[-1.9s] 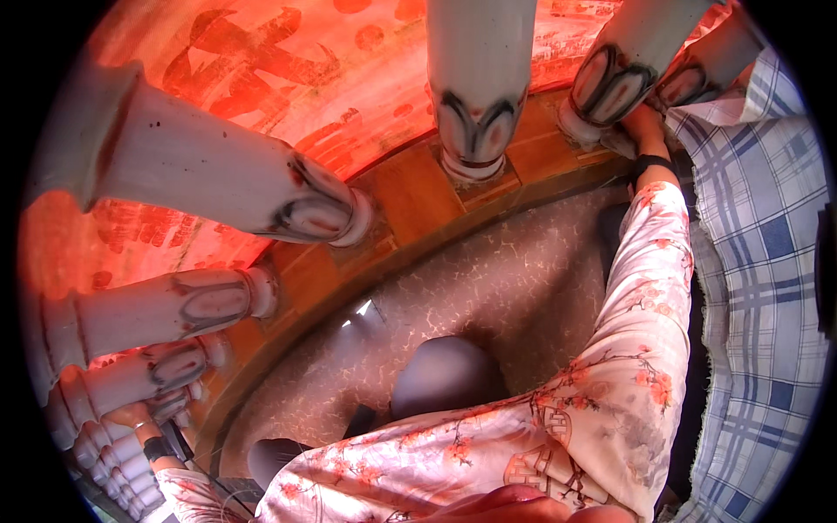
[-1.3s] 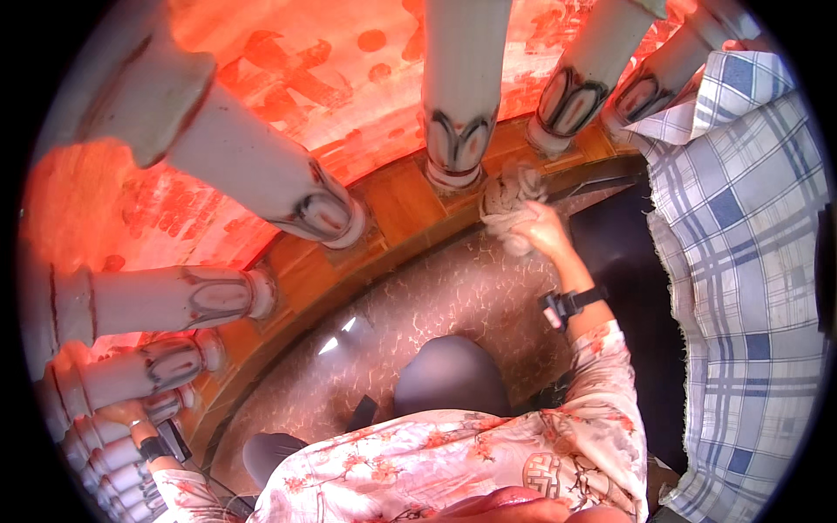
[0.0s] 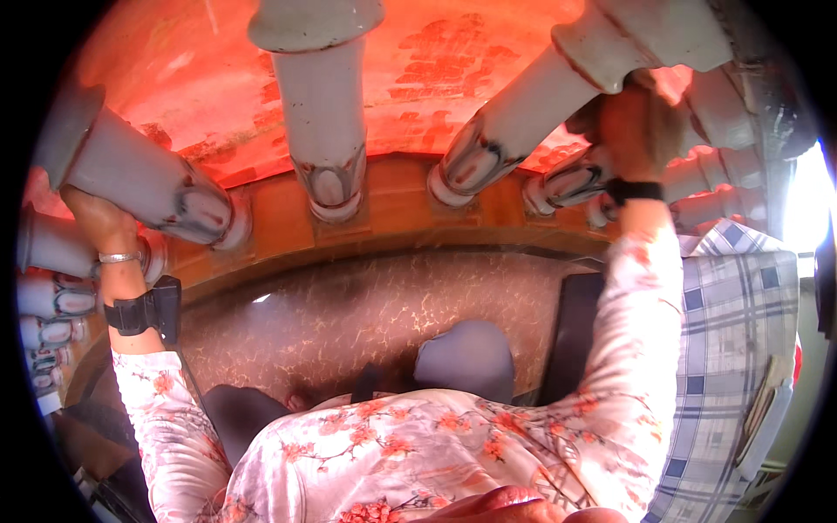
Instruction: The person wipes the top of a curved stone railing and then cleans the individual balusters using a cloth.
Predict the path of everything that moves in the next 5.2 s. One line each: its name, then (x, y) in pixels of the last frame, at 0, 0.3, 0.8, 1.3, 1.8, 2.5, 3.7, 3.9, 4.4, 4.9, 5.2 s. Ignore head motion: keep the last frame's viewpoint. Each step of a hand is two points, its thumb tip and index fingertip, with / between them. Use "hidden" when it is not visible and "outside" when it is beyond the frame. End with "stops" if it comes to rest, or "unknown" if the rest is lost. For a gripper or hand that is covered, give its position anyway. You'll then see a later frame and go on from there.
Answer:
brown cleaning cloth: (621, 115) (526, 192) (642, 128) (621, 149) (567, 240) (646, 179) (572, 197) (577, 201) (568, 193) (583, 191) (621, 191)
left hand: (84, 164)/(87, 147) (89, 157)/(97, 139) (87, 155)/(99, 133) (82, 155)/(96, 136) (498, 273)/(528, 204) (656, 138)/(640, 119) (595, 134)/(607, 131) (601, 136)/(614, 132) (591, 131)/(603, 124) (636, 148)/(630, 138) (652, 123)/(642, 109)
right hand: (591, 92)/(598, 89) (527, 200)/(534, 201) (639, 112)/(640, 106) (658, 148)/(660, 142) (598, 222)/(590, 196) (692, 180)/(686, 171) (678, 135)/(668, 115) (670, 126)/(663, 110) (680, 137)/(667, 116) (612, 191)/(616, 167) (671, 169)/(665, 170)

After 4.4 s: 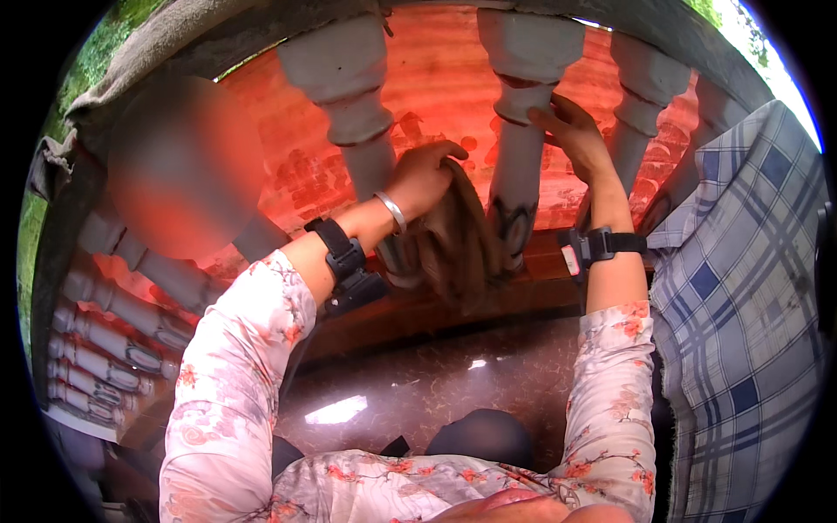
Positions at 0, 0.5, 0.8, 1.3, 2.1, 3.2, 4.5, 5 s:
brown cleaning cloth: (458, 238) (470, 229) (505, 207) (516, 182) (506, 183) (389, 217) (366, 190) (378, 195)
left hand: (444, 171)/(464, 157) (486, 157)/(488, 151) (484, 122)/(482, 117) (508, 102)/(518, 113) (503, 96)/(512, 114) (322, 200)/(320, 189) (336, 124)/(340, 102) (361, 128)/(333, 102)
right hand: (527, 109)/(530, 100) (511, 213)/(519, 187) (544, 148)/(556, 154) (525, 117)/(545, 100) (521, 109)/(530, 94) (372, 118)/(389, 95) (367, 128)/(385, 103) (393, 120)/(401, 104)

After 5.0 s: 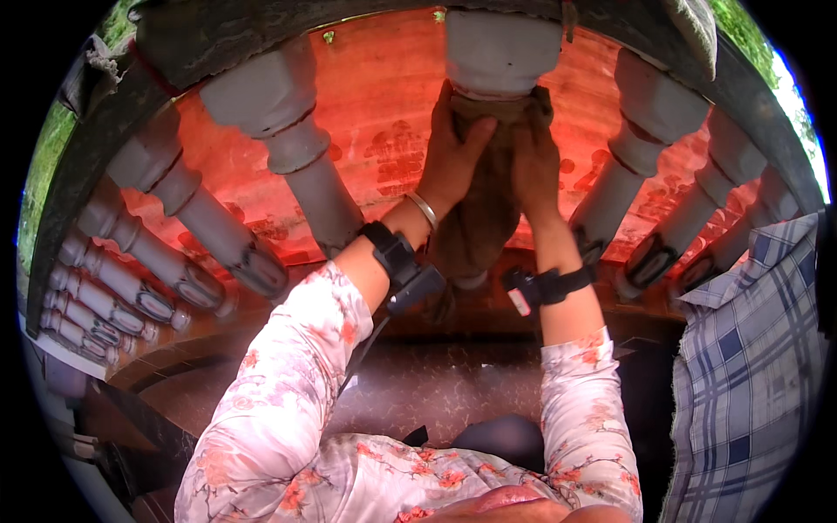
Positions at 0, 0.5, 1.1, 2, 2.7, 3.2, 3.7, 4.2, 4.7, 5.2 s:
brown cleaning cloth: (484, 196) (482, 258) (468, 287) (495, 136) (510, 148) (479, 272) (480, 232) (527, 230) (496, 290) (521, 249)
left hand: (490, 124)/(457, 85) (449, 259)/(434, 243) (473, 222)/(494, 226) (358, 263)/(324, 228) (359, 266)/(332, 234) (358, 263)/(331, 228) (356, 268)/(328, 235) stops
right hand: (519, 126)/(524, 110) (535, 240)/(529, 218) (450, 317)/(463, 269) (474, 152)/(465, 125) (478, 165)/(474, 135) (461, 287)/(448, 269) (492, 195)/(527, 174) (571, 175)/(573, 169) (518, 242)/(523, 237) (521, 210)/(537, 197)

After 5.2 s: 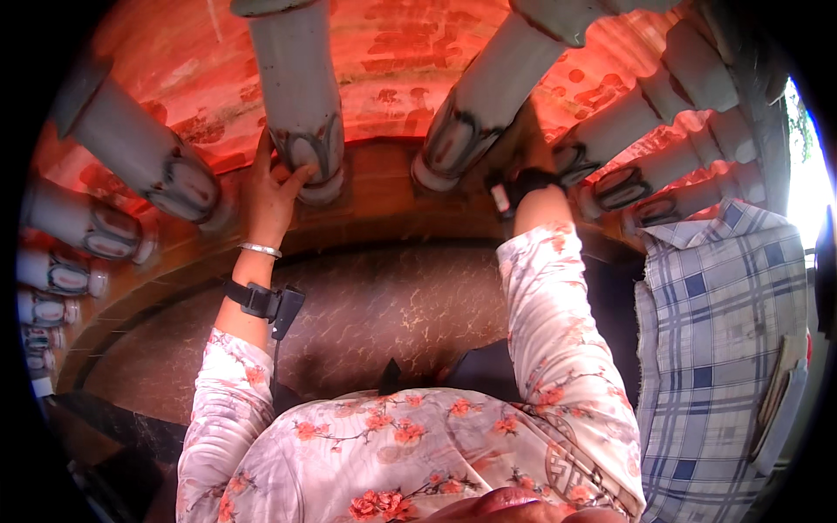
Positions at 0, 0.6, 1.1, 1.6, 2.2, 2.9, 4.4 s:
brown cleaning cloth: (504, 154) (660, 101) (549, 156) (567, 249) (563, 205) (478, 187) (263, 22)
left hand: (312, 167)/(274, 126) (318, 165)/(282, 125) (314, 166)/(273, 125) (316, 164)/(280, 125) (312, 168)/(278, 131) (310, 168)/(273, 131) (310, 166)/(299, 140)
right hand: (513, 114)/(526, 104) (635, 58)/(667, 52) (524, 147)/(529, 140) (599, 201)/(604, 197) (525, 197)/(543, 199) (474, 162)/(477, 148) (239, 40)/(231, 35)

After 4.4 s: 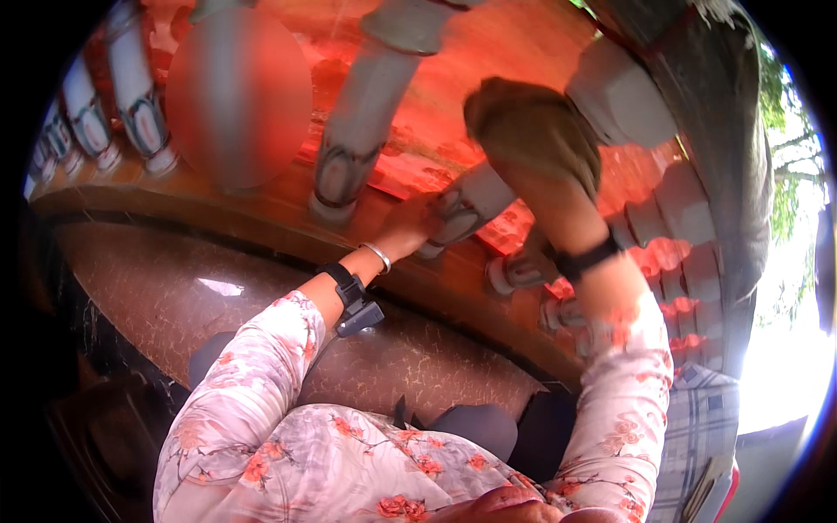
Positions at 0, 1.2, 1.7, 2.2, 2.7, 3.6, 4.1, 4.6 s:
brown cleaning cloth: (534, 137) (461, 289) (446, 223) (471, 155) (458, 164) (391, 272) (397, 217) (461, 217)
left hand: (447, 228)/(447, 203) (466, 223)/(464, 220) (466, 225)/(463, 207) (502, 172)/(500, 137) (489, 197)/(487, 159) (434, 275)/(435, 258) (415, 229)/(417, 206) (460, 227)/(469, 202)
right hand: (511, 131)/(507, 121) (488, 244)/(496, 228) (474, 262)/(489, 226) (487, 221)/(499, 213) (487, 266)/(491, 248) (480, 273)/(480, 263) (421, 309)/(420, 299) (509, 220)/(530, 212)

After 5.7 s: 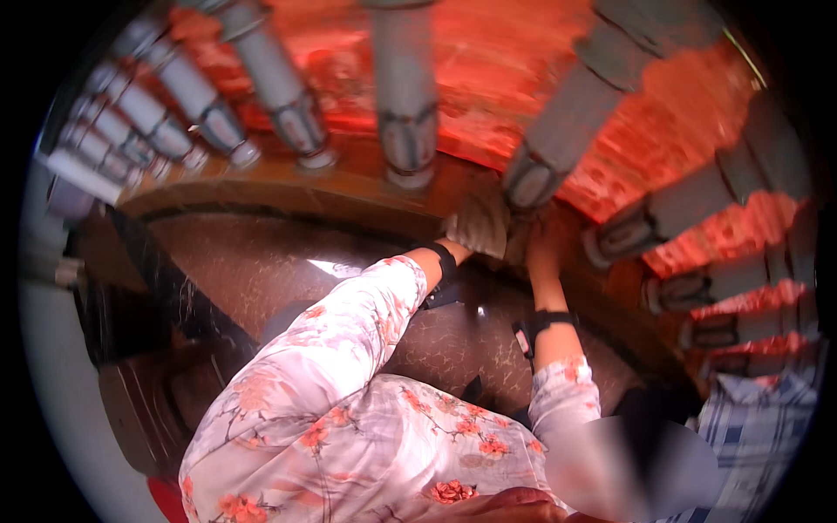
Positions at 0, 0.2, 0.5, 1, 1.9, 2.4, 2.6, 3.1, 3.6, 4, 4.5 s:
brown cleaning cloth: (488, 222) (457, 234) (368, 17) (403, 154) (412, 62) (420, 26) (423, 34) (429, 141) outside (360, 106) outside
left hand: (485, 233)/(484, 236) (463, 198)/(462, 198) (326, 83)/(346, 55) (413, 156)/(409, 150) (434, 84)/(419, 57) outside (402, 3)/outside (405, 162)/(407, 149) (373, 12)/outside (389, 107)/(392, 96) outside
right hand: (531, 221)/(543, 214) (489, 222)/(500, 217) outside (429, 164)/(433, 151) (486, 7)/(467, 4) outside (506, 3)/outside (446, 131)/(461, 113) outside (389, 87)/(375, 62) outside

